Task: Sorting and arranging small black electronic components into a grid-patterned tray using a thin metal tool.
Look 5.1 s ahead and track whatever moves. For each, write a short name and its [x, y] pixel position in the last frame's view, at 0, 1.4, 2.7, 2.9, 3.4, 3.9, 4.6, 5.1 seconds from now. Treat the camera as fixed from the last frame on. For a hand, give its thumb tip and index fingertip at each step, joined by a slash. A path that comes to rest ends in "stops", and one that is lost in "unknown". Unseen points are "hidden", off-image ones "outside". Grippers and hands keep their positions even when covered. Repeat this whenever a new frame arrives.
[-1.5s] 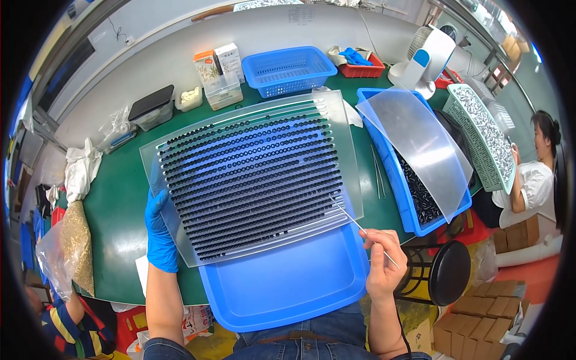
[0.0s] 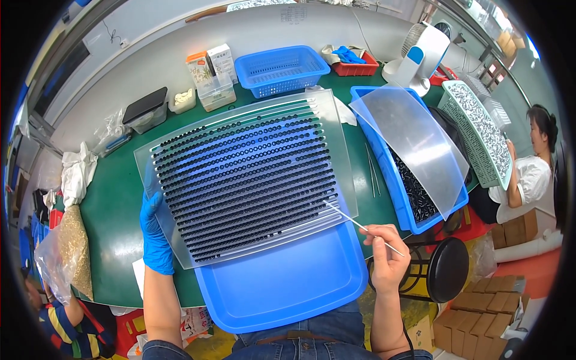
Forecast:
thin metal rod: [364, 229] hidden [366, 233] [367, 233] [367, 232] [365, 219] [363, 200] [377, 216]

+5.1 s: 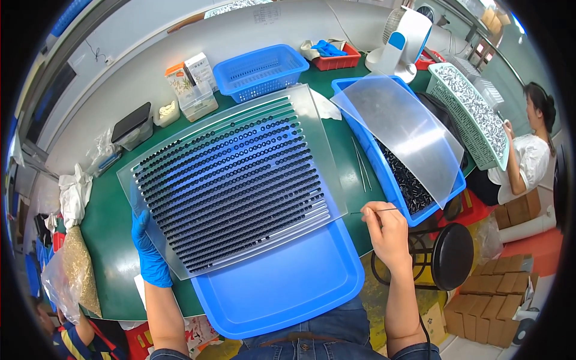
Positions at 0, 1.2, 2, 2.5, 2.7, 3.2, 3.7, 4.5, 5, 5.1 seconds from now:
thin metal rod: [367, 211] [367, 210] [360, 210] [360, 210] [349, 213] [362, 216] [359, 217] [365, 213] [359, 215] [358, 214]
right hand: [369, 207]/[369, 209] [361, 205]/[364, 197] [332, 203]/[327, 194] [329, 203]/[323, 195] [323, 202]/[319, 195] [331, 205]/[331, 194] [330, 204]/[324, 195] [338, 203]/[333, 192] [329, 202]/[325, 192] [327, 202]/[323, 192]

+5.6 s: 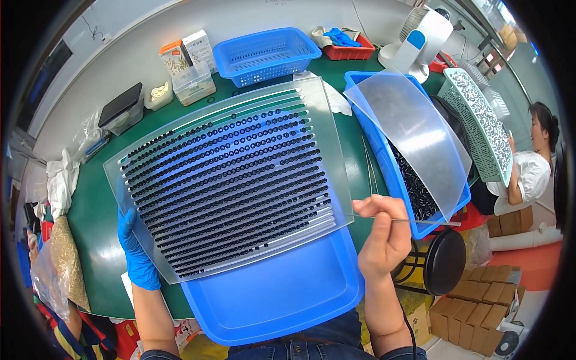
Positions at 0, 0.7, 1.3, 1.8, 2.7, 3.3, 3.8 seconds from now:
thin metal rod: [400, 220] [319, 198] [318, 201] [320, 191] [373, 198] [362, 216] [349, 270]
right hand: [371, 208]/[362, 197] [319, 204]/[320, 197] [317, 206]/[319, 199] [321, 203]/[322, 195] [361, 202]/[363, 197] [343, 206]/[337, 191] [322, 257]/[315, 256]

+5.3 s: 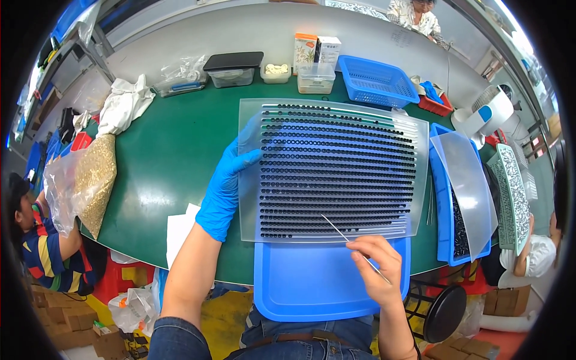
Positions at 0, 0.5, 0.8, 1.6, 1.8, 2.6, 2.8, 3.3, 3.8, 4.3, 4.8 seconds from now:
thin metal rod: [356, 249] [406, 245] [426, 245] [291, 257] [304, 251] [395, 248] [409, 247] [427, 248] [410, 250] [427, 244] [409, 246]
left hand: [260, 152]/[261, 117] [253, 153]/[257, 118] [255, 153]/[260, 118] [261, 152]/[263, 118] [260, 151]/[264, 117] [249, 148]/[253, 117] [248, 149]/[253, 117] [248, 150]/[251, 116] [244, 153]/[247, 118] [242, 150]/[243, 116] unknown
right hand: [352, 255]/[349, 245] [403, 249]/[400, 242] [422, 248]/[420, 241] [294, 271]/[287, 256] [311, 268]/[303, 253] [401, 257]/[398, 248] [413, 256]/[411, 247] [430, 256]/[428, 247] [415, 257]/[411, 249] [433, 247]/[426, 241] [416, 249]/[408, 244]

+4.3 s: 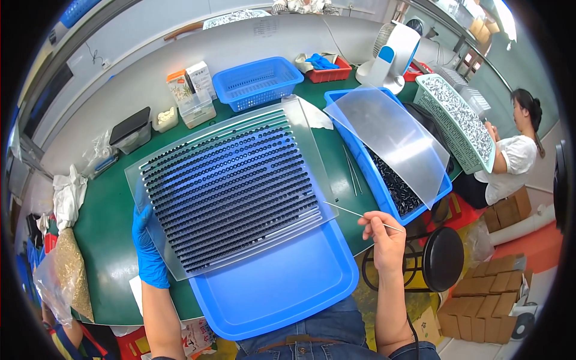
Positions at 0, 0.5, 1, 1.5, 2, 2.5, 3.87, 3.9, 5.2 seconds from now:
thin metal rod: [364, 217] [338, 229] [344, 231] [280, 267] [347, 234] [363, 236] [225, 293] [224, 294] [261, 280]
right hand: [372, 217]/[363, 214] [347, 230]/[338, 227] [351, 233]/[342, 232] [285, 275]/[276, 267] [356, 240]/[349, 231] [366, 237]/[359, 230] [240, 304]/[224, 295] [238, 305]/[221, 295] [277, 292]/[267, 286]

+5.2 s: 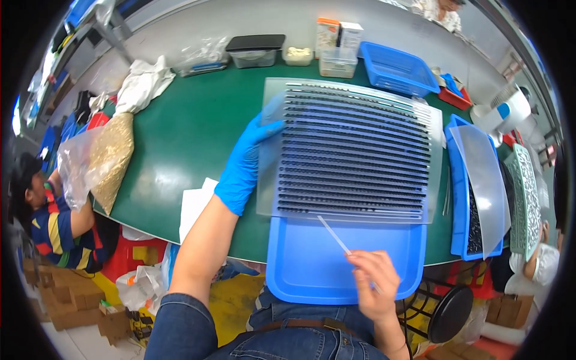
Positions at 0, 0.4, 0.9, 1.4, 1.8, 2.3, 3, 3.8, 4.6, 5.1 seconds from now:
thin metal rod: [347, 251] [314, 245] [393, 247] [390, 252] [300, 252] [343, 247] [345, 246] [307, 236] [324, 239] [320, 242]
right hand: [356, 268]/[351, 259] [323, 263]/[314, 250] [399, 261]/[393, 251] [396, 264]/[387, 256] [308, 272]/[299, 256] [348, 264]/[341, 253] [351, 261]/[344, 248] [316, 253]/[306, 238] [327, 257]/[321, 242] [328, 260]/[321, 246]

